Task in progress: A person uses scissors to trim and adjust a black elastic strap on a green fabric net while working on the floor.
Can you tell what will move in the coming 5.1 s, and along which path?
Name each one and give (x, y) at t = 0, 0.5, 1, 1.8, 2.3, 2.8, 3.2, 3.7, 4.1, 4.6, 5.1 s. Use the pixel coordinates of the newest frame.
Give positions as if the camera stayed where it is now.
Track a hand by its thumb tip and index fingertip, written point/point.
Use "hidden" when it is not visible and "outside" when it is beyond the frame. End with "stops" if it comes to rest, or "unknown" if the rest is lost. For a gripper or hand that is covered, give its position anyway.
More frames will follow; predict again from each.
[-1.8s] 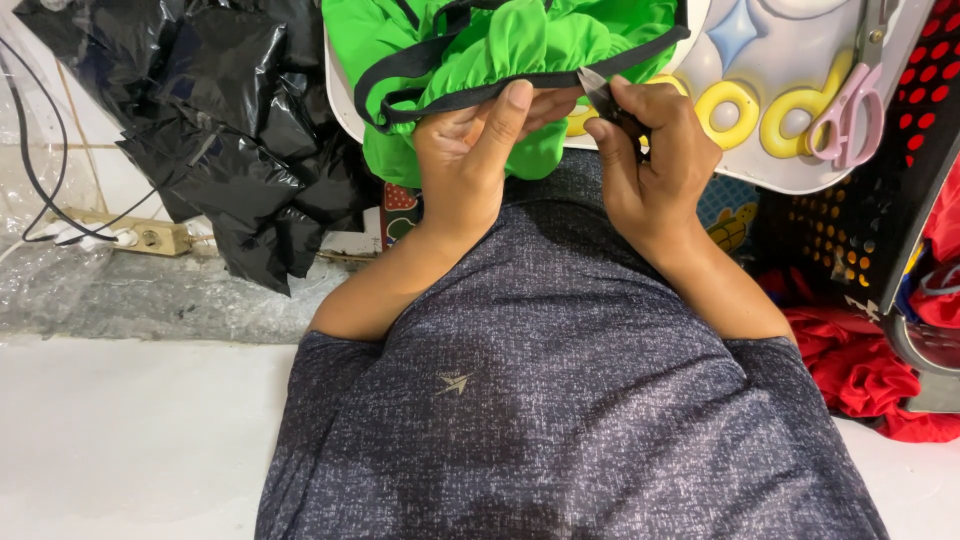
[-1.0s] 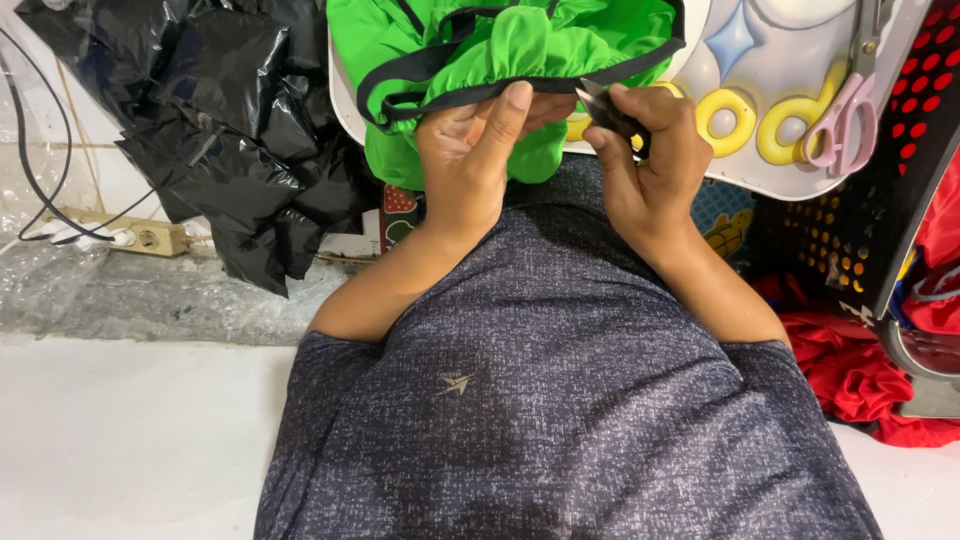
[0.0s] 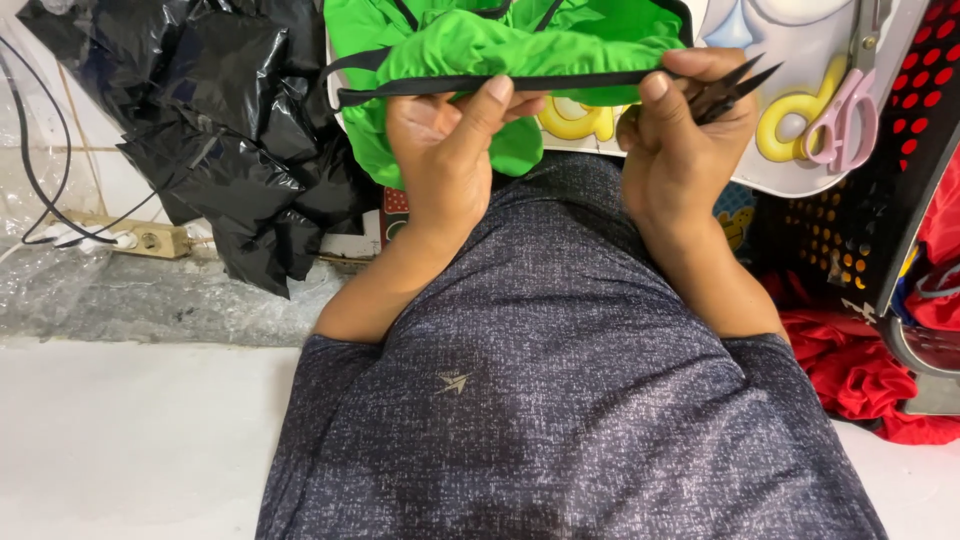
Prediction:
green fabric cover with black elastic trim: (495, 57) (496, 58) (497, 56) (503, 74) (509, 64) (486, 66) (487, 66) (504, 90) stops
black thread snips: (723, 93) (692, 115) (671, 123) (657, 115) (645, 124) (676, 77) (675, 116) (725, 93) (756, 85) (748, 87) (783, 75)
left hand: (504, 92)/(488, 57) (501, 94)/(485, 60) (557, 126)/(559, 88) (505, 129)/(511, 141) (579, 138)/(556, 93) (530, 121)/(535, 118) (519, 134)/(524, 130) (492, 137)/(487, 148) (473, 131)/(458, 146) (493, 129)/(483, 147) (466, 131)/(468, 143)
right hand: (656, 83)/(682, 62) (625, 100)/(648, 78) (619, 92)/(628, 79) (612, 108)/(623, 90) (606, 114)/(629, 84) (658, 106)/(667, 56) (631, 110)/(644, 70) (693, 96)/(686, 98) (725, 95)/(722, 102) (715, 94)/(712, 101) (757, 82)/(745, 91)

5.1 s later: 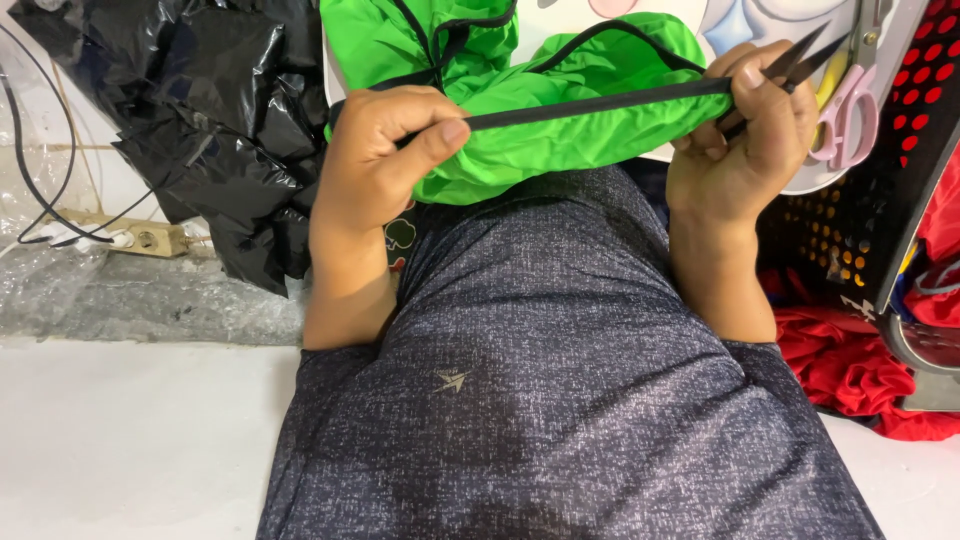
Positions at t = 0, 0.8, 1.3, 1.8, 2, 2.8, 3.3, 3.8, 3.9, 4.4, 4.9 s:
green fabric cover with black elastic trim: (507, 90) (501, 89) (481, 76) (468, 81) (468, 77) (479, 73) (475, 72) (472, 75) (472, 75) (475, 89) (471, 81)
black thread snips: (783, 75) (776, 67) (641, 135) (677, 104) (676, 103) (587, 137) (700, 125) (594, 181) (594, 182) (591, 171) (648, 161)
left hand: (464, 132)/(466, 143) (435, 112)/(434, 120) (596, 156)/(572, 118) (532, 151)/(535, 144) (530, 135)/(530, 135) (539, 137)/(532, 130) (512, 149)/(500, 146) (546, 141)/(555, 127) (551, 135)/(563, 126) (560, 135)/(584, 119) (486, 116)/(514, 100)
right hand: (757, 82)/(745, 91) (739, 78)/(731, 82) (591, 130)/(596, 127) (627, 118)/(642, 99) (641, 115)/(651, 70) (578, 145)/(601, 117) (632, 106)/(675, 71) (574, 129)/(583, 134) (578, 131)/(586, 133) (575, 122)/(591, 121) (596, 133)/(609, 132)

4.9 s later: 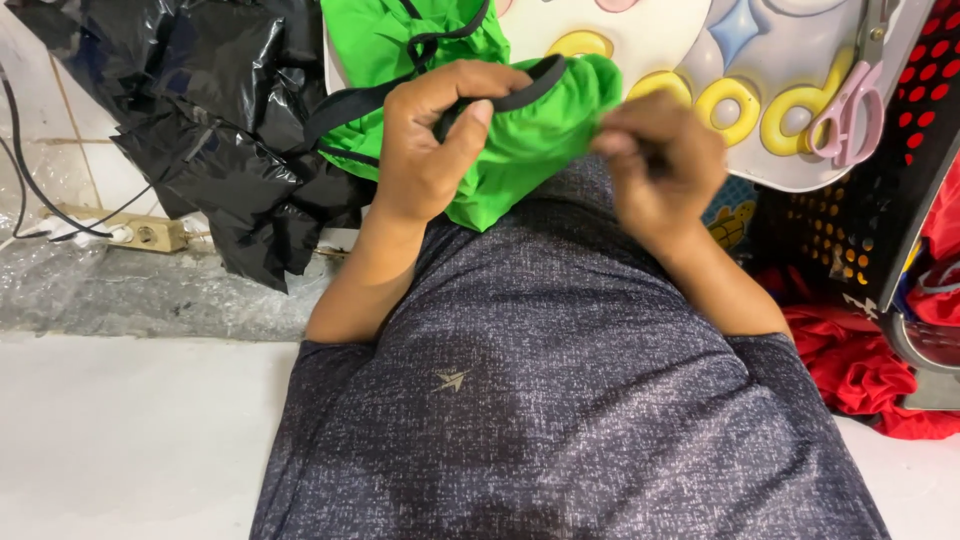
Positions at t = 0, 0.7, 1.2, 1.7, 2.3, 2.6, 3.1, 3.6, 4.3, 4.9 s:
green fabric cover with black elastic trim: (473, 78) (483, 92) (492, 95) (553, 67) (529, 75) (529, 77) (520, 75) (510, 57) (511, 52) (519, 57)
black thread snips: (651, 159) (683, 85) (679, 93) (702, 133) (726, 174) (742, 177) (691, 165) (664, 198) (719, 137) (646, 80)
left hand: (488, 113)/(516, 98) (501, 156)/(486, 151) (496, 150)/(484, 146) (476, 10)/(429, 42) (421, 39)/(439, 42) (410, 45)/(429, 34) (484, 69)/outside (541, 84)/(558, 79) (561, 94)/(558, 83) (564, 100)/(554, 95)
right hand: (598, 131)/(612, 129) (618, 114)/(626, 88) (636, 117)/(624, 96) unknown

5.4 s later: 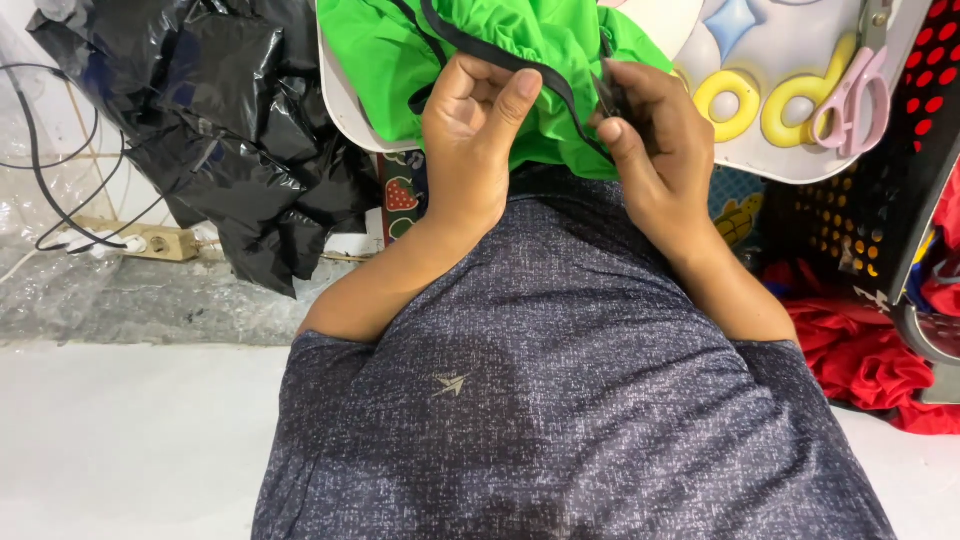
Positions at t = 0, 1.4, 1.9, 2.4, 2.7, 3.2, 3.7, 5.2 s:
black thread snips: (615, 102) (604, 107) (630, 151) (589, 176) (587, 178) (614, 127) (620, 122) (601, 113)
left hand: (533, 88)/(522, 80) (553, 107)/(543, 106) (513, 91)/(503, 80) (556, 115)/(553, 103) (540, 109)/(539, 79) (543, 109)/(529, 102) (552, 111)/(542, 106) (543, 111)/(517, 80)
right hand: (602, 118)/(613, 67) (596, 115)/(611, 83) (588, 143)/(613, 110) (605, 111)/(602, 117) (602, 112)/(596, 124) (602, 134)/(621, 95) (572, 133)/(587, 104) (583, 124)/(606, 89)

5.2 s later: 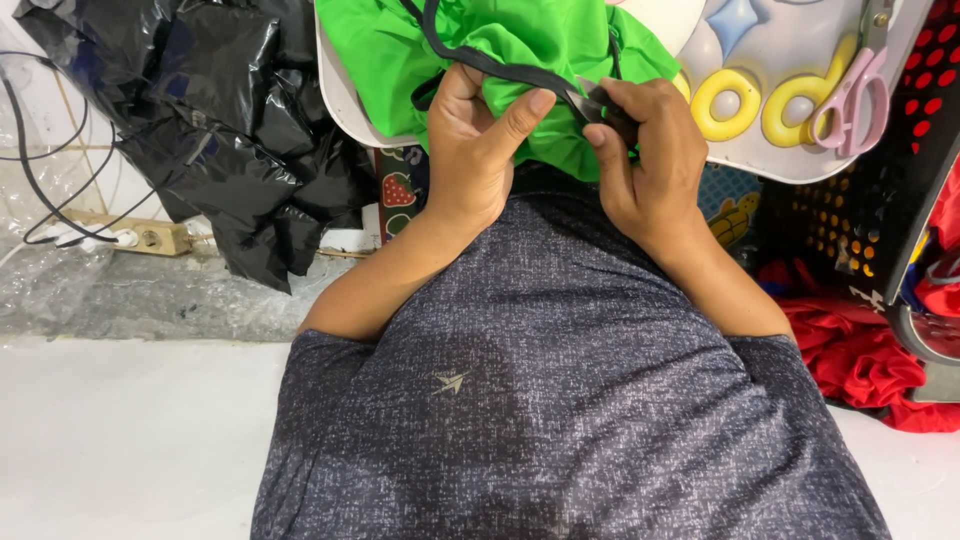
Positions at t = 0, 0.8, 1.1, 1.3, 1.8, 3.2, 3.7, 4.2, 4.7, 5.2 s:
green fabric cover with black elastic trim: (502, 63) (498, 77) (507, 79) (512, 72) (502, 82) (593, 61) (581, 85) (573, 83) (552, 64) (551, 66)
black thread snips: (603, 110) (645, 143) (674, 107) (665, 109) (689, 86) (765, 17) (715, 45) (688, 99) (682, 158) (672, 120)
left hand: (545, 107)/(519, 76) (433, 39)/(413, 4) (410, 33)/(391, 9) (526, 87)/(527, 13) (483, 88)/(476, 106) (518, 41)/(504, 27) (538, 80)/(528, 78) (514, 82)/(477, 79) (423, 51)/(423, 85) (416, 32)/(419, 48)
right hand: (584, 120)/(608, 85) (593, 134)/(605, 114) (633, 115)/(636, 94) (628, 123)/(613, 111) (628, 102)/(627, 95) (701, 6)/outside (645, 49)/(646, 47) (616, 105)/(631, 72) (677, 80)/(697, 105) (647, 65)/(681, 73)

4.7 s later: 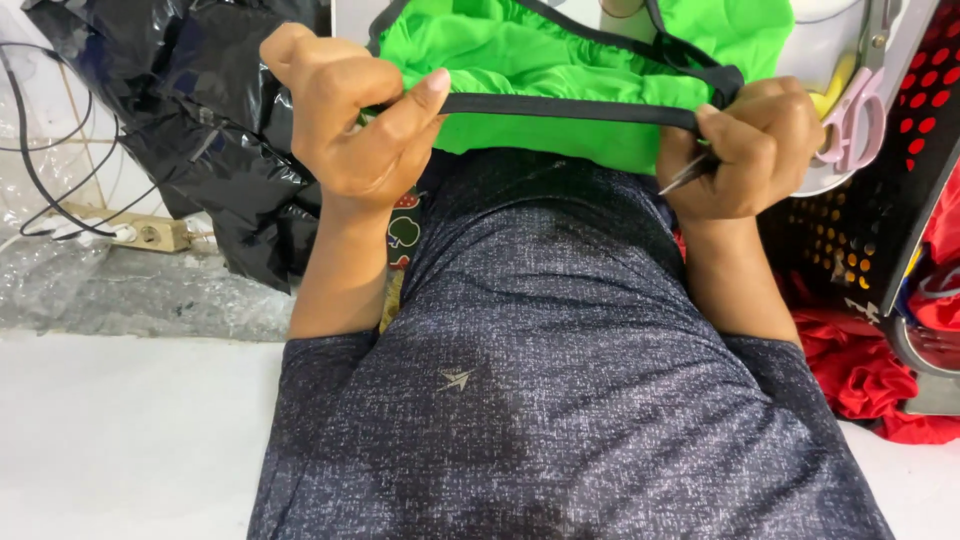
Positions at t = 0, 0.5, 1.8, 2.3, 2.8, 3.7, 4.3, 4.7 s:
green fabric cover with black elastic trim: (570, 75) (568, 76) (576, 57) (560, 47) (548, 59) (523, 76) stops
black thread snips: (691, 171) (684, 134) (598, 162) (653, 117) (628, 175) (683, 126) (639, 171) (620, 188)
left hand: (447, 57)/(445, 90) (439, 38)/(443, 53) (562, 87)/(544, 139) (499, 61)/(515, 106) (467, 65)/(509, 63) (540, 120)/(534, 129) (561, 95)/(569, 103) (561, 98)/(565, 110)
right hand: (689, 96)/(709, 121) (660, 80)/(694, 90) (579, 103)/(605, 97) (632, 73)/(671, 75) (589, 117)/(610, 107) (650, 97)/(649, 86) (592, 125)/(621, 106) (603, 124)/(623, 131)

